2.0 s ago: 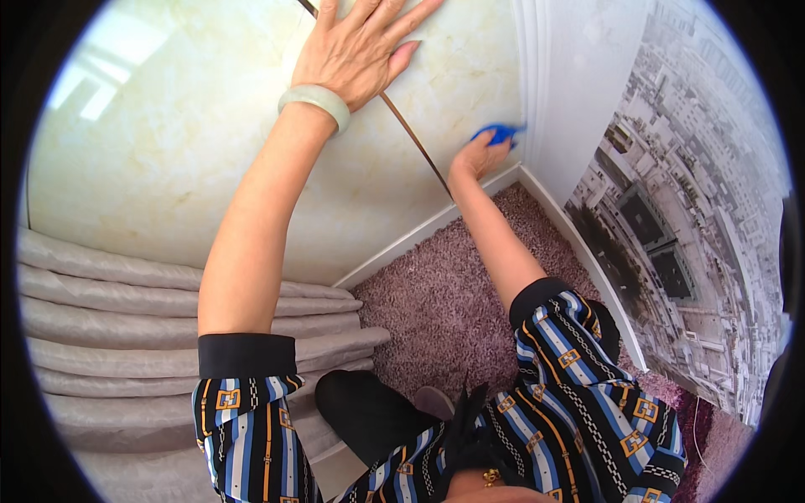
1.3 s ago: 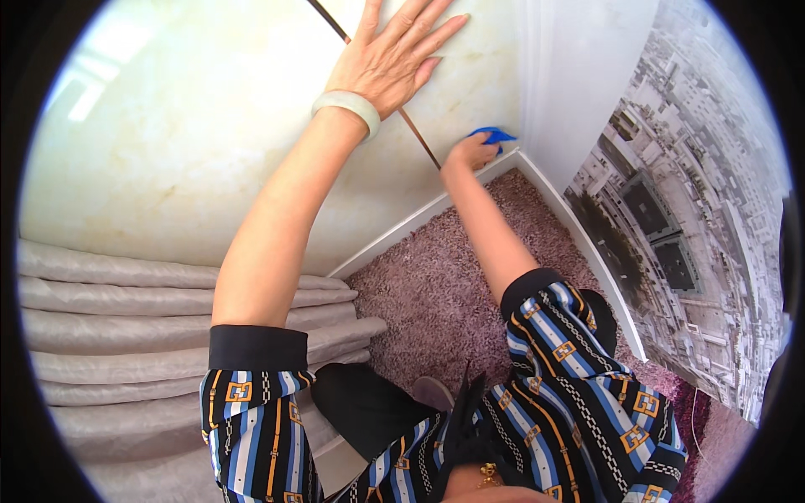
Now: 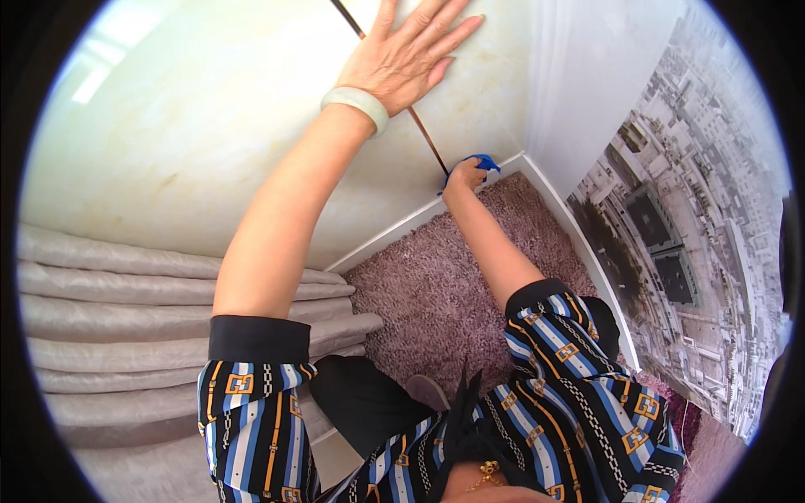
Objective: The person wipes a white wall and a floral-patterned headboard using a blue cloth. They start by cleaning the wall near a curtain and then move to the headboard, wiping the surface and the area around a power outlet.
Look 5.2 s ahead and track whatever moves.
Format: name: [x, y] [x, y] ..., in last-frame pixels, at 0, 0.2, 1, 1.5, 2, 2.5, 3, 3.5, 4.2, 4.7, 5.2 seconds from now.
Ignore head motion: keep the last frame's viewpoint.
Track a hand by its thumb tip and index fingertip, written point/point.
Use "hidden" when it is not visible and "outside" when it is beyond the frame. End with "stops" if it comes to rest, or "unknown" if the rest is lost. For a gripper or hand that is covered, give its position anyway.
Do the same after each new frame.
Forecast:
blue cloth: [478, 165] [460, 144] outside hidden hidden hidden [169, 68] [224, 98] [289, 23] [264, 59] [168, 100]
left hand: [453, 63]/[482, 14] [434, 55]/[480, 19] [362, 136]/[321, 86] [368, 155]/[320, 108] [340, 163]/[289, 116] unknown
right hand: [481, 157]/[477, 169] [460, 132]/[464, 145] [310, 17]/outside unknown

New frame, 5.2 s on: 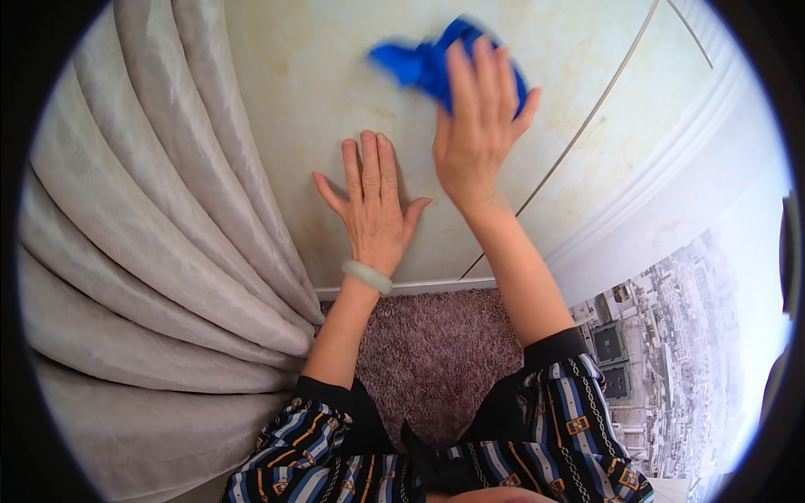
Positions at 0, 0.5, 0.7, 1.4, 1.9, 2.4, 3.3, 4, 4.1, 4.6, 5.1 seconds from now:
blue cloth: [447, 70] [400, 91] [337, 23] [285, 152] [357, 167] [378, 172] [507, 217] [428, 245] [419, 256] [410, 232] [388, 212]
left hand: [422, 199]/[380, 140] [406, 197]/[378, 143] [393, 177]/[333, 129] [240, 192]/[213, 173] [322, 196]/[312, 173] [347, 184]/[339, 173] [492, 225]/[514, 218] [406, 242]/[418, 230] [407, 254]/[415, 241] [393, 238]/[397, 221] [370, 210]/[347, 198]
right hand: [453, 96]/[453, 54] [415, 116]/[406, 76] [362, 51]/outside [278, 192]/[243, 166] [341, 204]/[336, 173] [382, 220]/[380, 187] [476, 230]/[498, 223] [431, 248]/[448, 241] [414, 264]/[428, 260] [413, 238]/[432, 229] [404, 219]/[423, 208]

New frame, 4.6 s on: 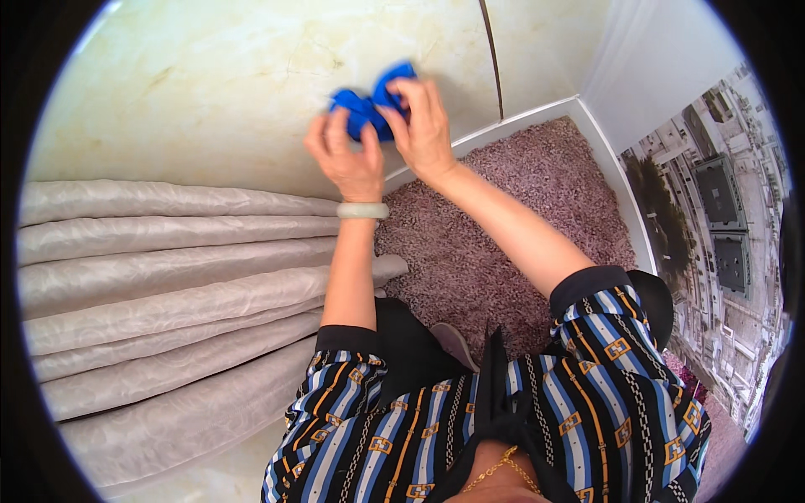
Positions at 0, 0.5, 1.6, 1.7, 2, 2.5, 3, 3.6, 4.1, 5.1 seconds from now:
blue cloth: [372, 106] [322, 106] [356, 168] [354, 171] [383, 174] [399, 181] [457, 150] [491, 133] [484, 131] [494, 130]
left hand: [363, 120]/[343, 105] [309, 114]/[278, 122] [338, 183]/[347, 175] [339, 185]/[347, 175] [364, 179]/[374, 168] [384, 189]/[387, 184] [438, 158]/[436, 155] [471, 143]/[475, 142] [471, 143]/[471, 137] [443, 165]/[443, 161]
right hand: [386, 108]/[395, 87] [342, 101]/[348, 78] [361, 194]/[339, 180] [361, 196]/[339, 184] [395, 191]/[377, 178] [397, 192]/[395, 179] [453, 146]/[464, 145] [486, 125]/[499, 133] [488, 125]/[490, 132] [503, 123]/[508, 125]

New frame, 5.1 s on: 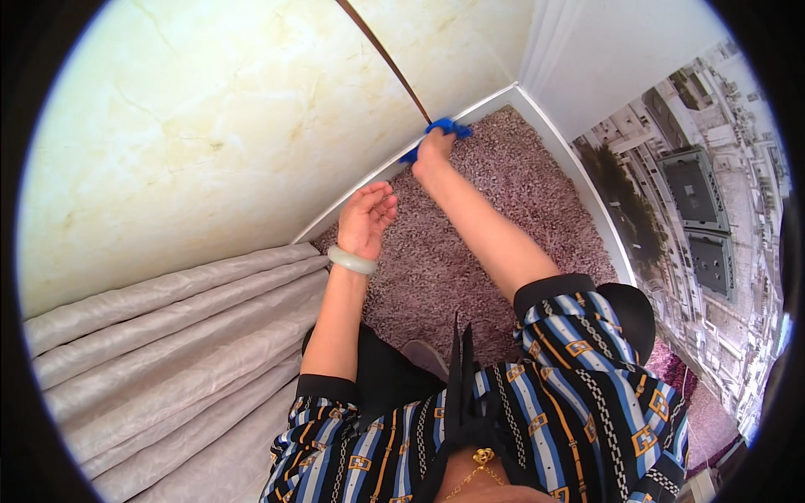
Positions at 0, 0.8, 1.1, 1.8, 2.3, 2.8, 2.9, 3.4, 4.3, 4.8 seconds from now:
blue cloth: [438, 133] [516, 89] [545, 118] [584, 175] [595, 186] [628, 289] [616, 247] [631, 285] [636, 335] [599, 197]
left hand: [381, 190]/[382, 184] [398, 199]/[401, 193] [412, 202]/[416, 198] [446, 203]/[448, 198] [535, 218]/[536, 211] [559, 237]/[561, 235] [557, 236]/[560, 235] [551, 235]/[552, 233] [540, 232]/[542, 231] [531, 224]/[532, 223]
right hand: [446, 125]/[452, 124] [518, 107]/[516, 84] [559, 150]/[550, 125] [592, 202]/[590, 174] [588, 205]/[588, 182] [628, 300]/[635, 284] [614, 264]/[619, 247] [627, 292]/[634, 278] [643, 335]/[651, 333] [614, 212]/[616, 198]

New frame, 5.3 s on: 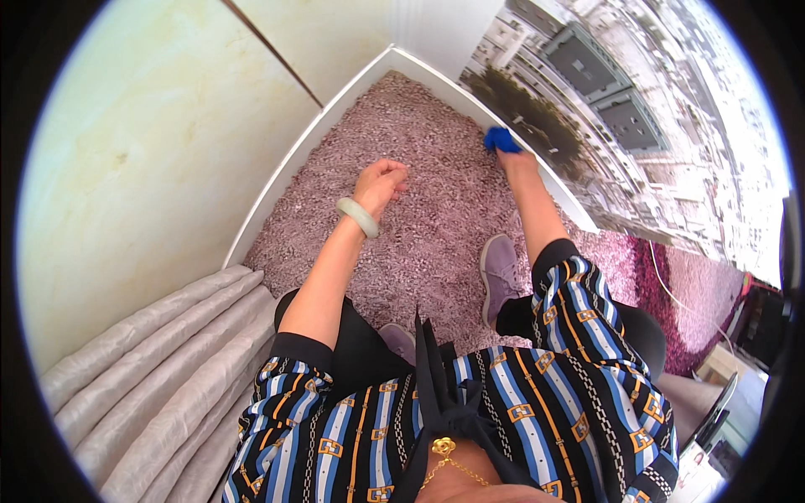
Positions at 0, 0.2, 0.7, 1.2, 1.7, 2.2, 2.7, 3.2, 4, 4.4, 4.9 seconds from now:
blue cloth: [501, 140] [450, 83] [386, 60] [387, 69] [303, 165] [319, 115] [271, 34] hidden hidden hidden hidden
left hand: [406, 170]/[409, 171] [374, 176]/[378, 177] [332, 189]/[334, 186] [330, 169]/[325, 164] [291, 176]/[288, 174] [306, 124]/[302, 126] [250, 63]/[256, 68] unknown
right hand: [527, 138]/[522, 125] [470, 91]/[464, 79] [379, 63]/[385, 60] [384, 66]/[396, 63] [310, 150]/[309, 148] [332, 99]/[331, 101] [286, 0]/[298, 5] unknown

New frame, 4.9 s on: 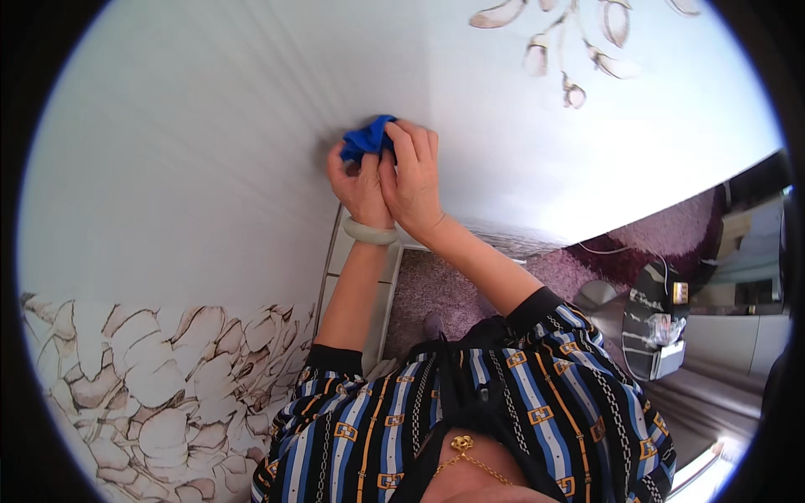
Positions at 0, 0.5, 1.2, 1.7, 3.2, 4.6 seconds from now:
blue cloth: [369, 138] [484, 150] [579, 134] [635, 145] [555, 226] [634, 208]
left hand: [372, 151]/[357, 142] [479, 159]/[470, 141] [571, 144]/[578, 125] [632, 169]/[654, 158] [539, 227]/[552, 230] [626, 243]/[642, 238]
right hand: [390, 157]/[385, 128] [495, 170]/[502, 145] [591, 166]/[612, 140] [623, 183]/[641, 169] [588, 286]/[588, 282] [635, 212]/[633, 204]

